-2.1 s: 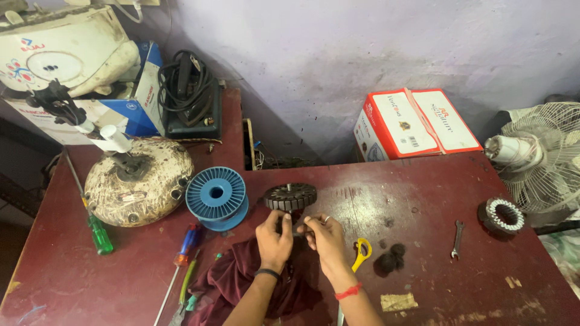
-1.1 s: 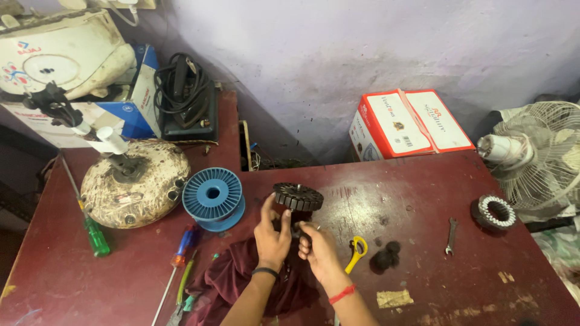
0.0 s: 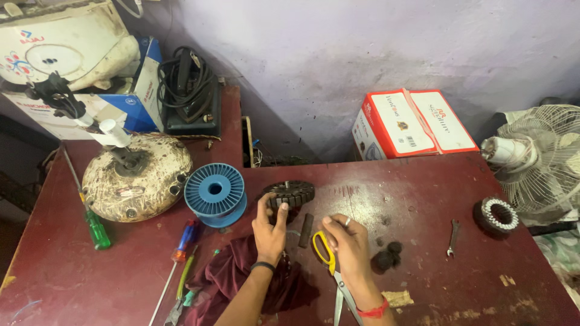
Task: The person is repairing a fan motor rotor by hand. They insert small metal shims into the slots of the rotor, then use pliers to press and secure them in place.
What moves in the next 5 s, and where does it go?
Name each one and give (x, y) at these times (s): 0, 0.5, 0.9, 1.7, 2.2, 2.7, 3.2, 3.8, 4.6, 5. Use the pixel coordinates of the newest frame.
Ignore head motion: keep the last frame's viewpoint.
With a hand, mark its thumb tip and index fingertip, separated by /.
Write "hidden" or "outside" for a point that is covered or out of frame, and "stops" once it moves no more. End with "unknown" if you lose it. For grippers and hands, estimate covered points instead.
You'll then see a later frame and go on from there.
left hand: (285, 205)/(275, 196) (293, 213)/(280, 195) (286, 217)/(280, 193) (288, 215)/(285, 191) (288, 217)/(286, 192) (285, 211)/(286, 193) (281, 212)/(279, 196) (281, 214)/(279, 194) (280, 213)/(284, 192) (282, 215)/(285, 194)
right hand: (328, 221)/(323, 233) (281, 272)/(275, 270) (361, 233)/(366, 224) (301, 236)/(301, 234) (327, 205)/(320, 204) (314, 208)/(311, 210) (324, 227)/(326, 233) (318, 198)/(310, 205) (298, 230)/(302, 236) (306, 218)/(310, 218)

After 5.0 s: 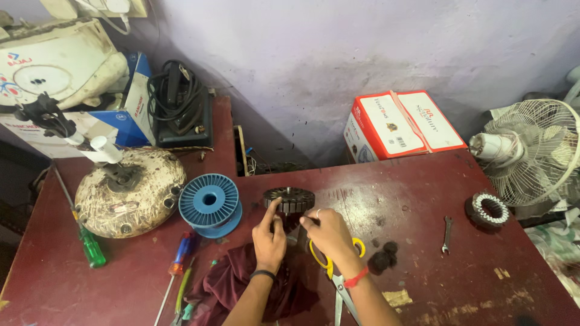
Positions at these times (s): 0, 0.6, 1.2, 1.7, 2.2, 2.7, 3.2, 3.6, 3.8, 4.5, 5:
left hand: (277, 220)/(279, 198) (277, 215)/(278, 196) (290, 221)/(280, 196) (281, 222)/(280, 197) stops
right hand: (301, 221)/(305, 220) (301, 244)/(303, 245) (300, 262)/(299, 256) (293, 228)/(294, 225) (292, 214)/(288, 214) (335, 200)/(330, 202) (296, 225)/(299, 226) (321, 203)/(312, 208) (316, 200)/(304, 204) (307, 202)/(309, 204) (303, 220)/(298, 228)

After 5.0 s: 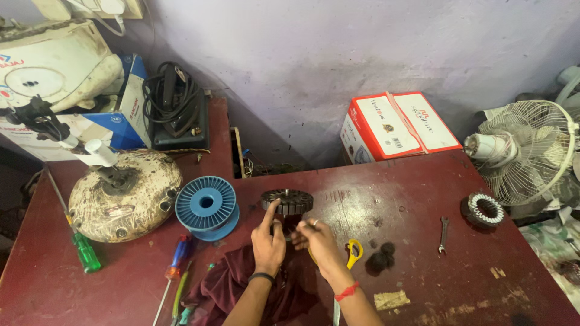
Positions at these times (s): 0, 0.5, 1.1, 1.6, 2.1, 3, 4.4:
right hand: (301, 223)/(296, 231) (314, 206)/(312, 212) (322, 198)/(321, 204) (297, 209)/(296, 216) (297, 233)/(297, 241) (330, 192)/(323, 200) (329, 221)/(326, 229)

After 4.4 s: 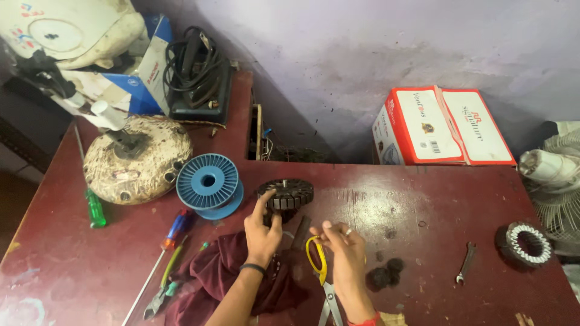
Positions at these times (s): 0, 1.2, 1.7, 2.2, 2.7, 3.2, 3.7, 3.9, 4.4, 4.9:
bundle of thin dark wire: hidden hidden hidden hidden hidden hidden (259, 232) (271, 231) hidden hidden
left hand: (274, 215)/(274, 190) (248, 197)/(256, 191) (268, 207)/(269, 223) (280, 211)/(276, 237) (288, 219)/(278, 239) (273, 212)/(276, 220) (256, 204)/(259, 216) (285, 218)/(277, 232) (268, 211)/(255, 234) (288, 235)/(286, 243)
right hand: (327, 225)/(322, 233) (273, 242)/(277, 233) (281, 245)/(281, 250) (289, 244)/(290, 248) (289, 245)/(293, 244) (281, 248)/(284, 254) (279, 248)/(280, 255) (294, 236)/(295, 246) (272, 257)/(268, 255) (303, 235)/(298, 239)

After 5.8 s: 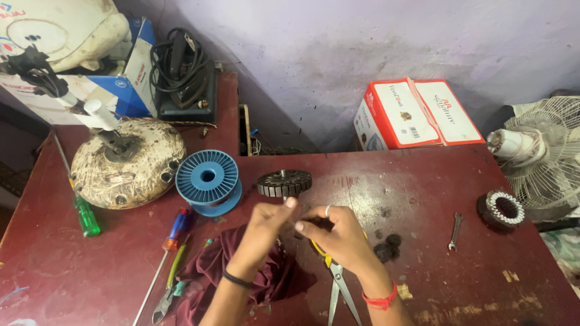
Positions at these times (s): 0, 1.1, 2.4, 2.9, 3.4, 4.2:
bundle of thin dark wire: hidden (275, 211) hidden (279, 234) (279, 229) (278, 222)
left hand: (293, 197)/(284, 230) (293, 197)/(282, 212) (259, 197)/(264, 201) (272, 238)/(259, 244) (262, 239)/(257, 225) (276, 196)/(299, 201)
right hand: (300, 225)/(302, 228) (295, 222)/(298, 224) (268, 267)/(278, 219) (280, 228)/(277, 221) (330, 200)/(330, 193) (282, 225)/(280, 216)

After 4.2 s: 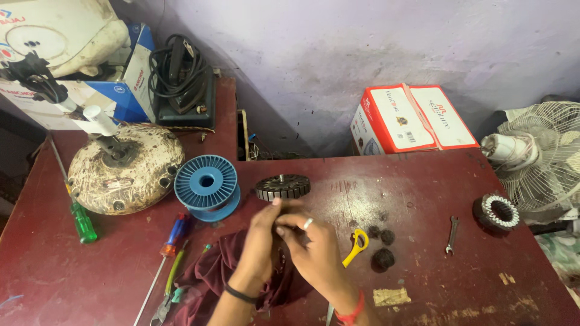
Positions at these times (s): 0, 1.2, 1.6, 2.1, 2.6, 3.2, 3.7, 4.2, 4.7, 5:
bundle of thin dark wire: (278, 227) (278, 229) (262, 237) (269, 238) (278, 234) (268, 237) (272, 225) (263, 237) (269, 226) (267, 232)
left hand: (276, 201)/(300, 206) (272, 204)/(288, 214) (231, 198)/(239, 218) (260, 202)/(273, 207) (242, 193)/(250, 211) (234, 194)/(249, 219) (259, 202)/(263, 218) (231, 206)/(253, 228) (256, 204)/(265, 187) (242, 204)/(271, 228)
right hand: (282, 230)/(281, 221) (282, 227)/(277, 216) (276, 248)/(269, 230) (270, 240)/(266, 232) (272, 235)/(279, 220) (272, 238)/(276, 232) (275, 235)/(275, 223) (266, 244)/(266, 230) (278, 235)/(274, 224) (275, 241)/(273, 232)

